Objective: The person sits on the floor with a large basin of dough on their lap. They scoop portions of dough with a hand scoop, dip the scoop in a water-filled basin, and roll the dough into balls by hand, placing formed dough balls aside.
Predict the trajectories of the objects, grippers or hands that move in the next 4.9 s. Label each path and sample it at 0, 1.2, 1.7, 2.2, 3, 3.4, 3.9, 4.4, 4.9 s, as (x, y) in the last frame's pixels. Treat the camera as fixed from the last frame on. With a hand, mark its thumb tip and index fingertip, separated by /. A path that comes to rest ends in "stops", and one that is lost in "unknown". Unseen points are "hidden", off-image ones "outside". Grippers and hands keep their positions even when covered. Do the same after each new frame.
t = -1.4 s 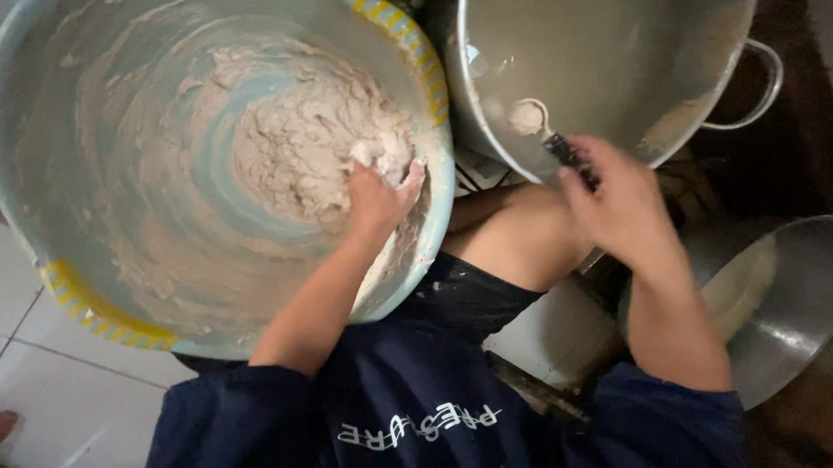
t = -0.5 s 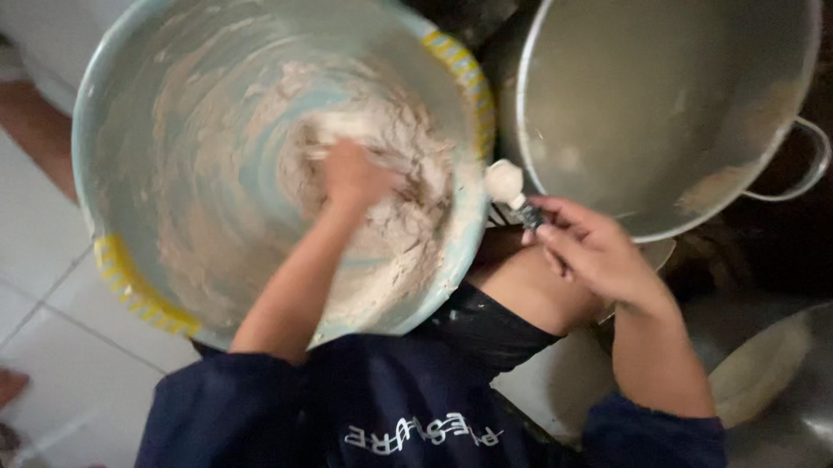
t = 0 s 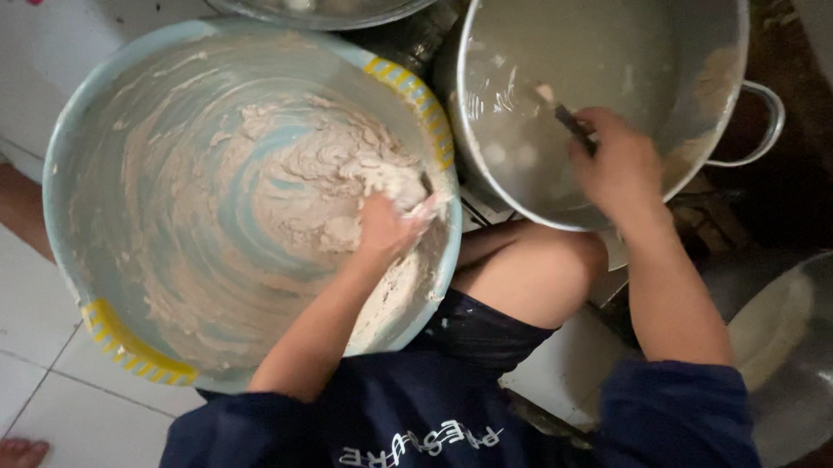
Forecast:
small scoop with black handle: (560, 110) (552, 139) (467, 220) (526, 101) (467, 208) (529, 132) (463, 209) (520, 114) (494, 189)
mass of pale sticky dough: (349, 182) (340, 183) (336, 187) (350, 188) (329, 176) (335, 179) (332, 177) (344, 180) (329, 179)
left hand: (433, 196)/(416, 195) (436, 188)/(429, 186) (440, 207)/(428, 199) (384, 196)/(370, 188) (451, 197)/(437, 181) (423, 180)/(415, 178) (454, 201)/(442, 193) (400, 180)/(375, 183) (455, 185)/(443, 177)
right hand: (576, 147)/(583, 119) (562, 171)/(556, 138) (496, 240)/(476, 215) (538, 136)/(544, 99) (500, 234)/(476, 206) (548, 157)/(538, 120) (489, 236)/(467, 193) (535, 155)/(527, 111) (525, 224)/(506, 194)

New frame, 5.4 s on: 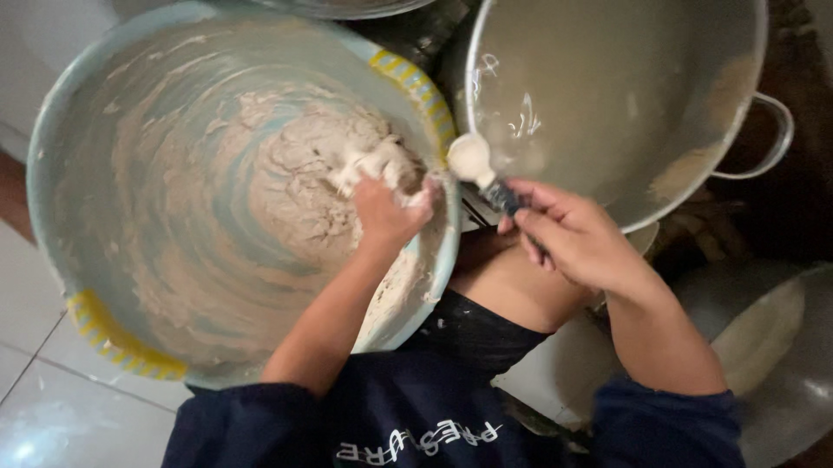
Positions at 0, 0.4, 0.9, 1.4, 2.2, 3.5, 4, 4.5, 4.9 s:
small scoop with black handle: (491, 186) (555, 128) (466, 216) (522, 126) (481, 198) (468, 222) (582, 111) (507, 217) (483, 224)
mass of pale sticky dough: (336, 172) (331, 175) (332, 175) (343, 176) (329, 172) (328, 171) (348, 186) (333, 186) (334, 187)
left hand: (426, 183)/(403, 179) (438, 178)/(429, 175) (451, 203)/(438, 195) (367, 193)/(358, 184) (461, 187)/(451, 175) (453, 210)/(441, 193) (386, 157)/(356, 144) (462, 211)/(446, 198) (453, 213)/(446, 200)
right hand: (521, 217)/(499, 186) (567, 172)/(564, 137) (495, 242)/(471, 214) (539, 158)/(525, 128) (506, 228)/(500, 191) (491, 251)/(473, 221) (598, 148)/(612, 110) (533, 247)/(525, 222) (510, 249)/(493, 220)

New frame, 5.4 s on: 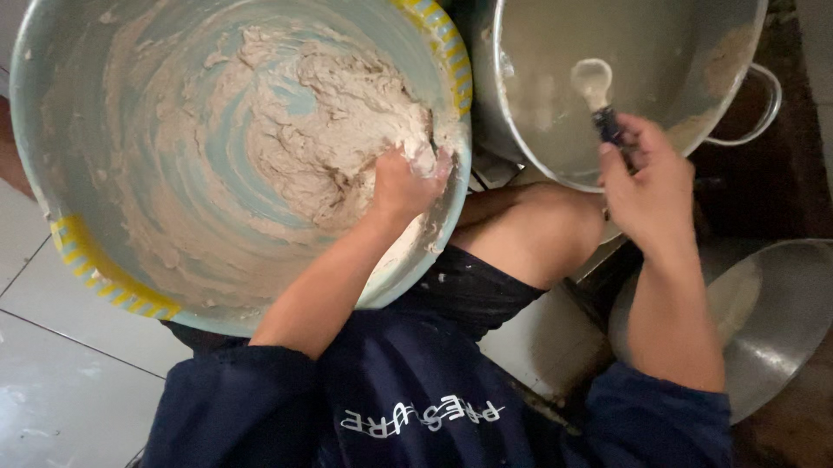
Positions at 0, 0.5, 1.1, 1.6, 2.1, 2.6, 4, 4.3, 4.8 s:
small scoop with black handle: (603, 113) (477, 181) (561, 104) (598, 101) (489, 172) (585, 112) (586, 77) (552, 131) (497, 154)
mass of pale sticky dough: (341, 134) (340, 130) (355, 125) (352, 104) (346, 116) (346, 111) (344, 103) (349, 91) (337, 98)
left hand: (444, 151)/(434, 144) (456, 166)/(453, 158) (352, 123)/(312, 118) (465, 139)/(453, 127) (461, 164)/(454, 146) (438, 135)/(430, 136) (423, 139)/(403, 119) (464, 132)/(450, 130) (456, 151)/(431, 133)
right hand: (601, 150)/(609, 121) (495, 209)/(484, 177) (570, 141)/(571, 107) (594, 135)/(602, 113) (511, 199)/(501, 165) (592, 142)/(599, 107) (596, 115)/(607, 82) (564, 156)/(560, 139) (520, 177)/(500, 145)

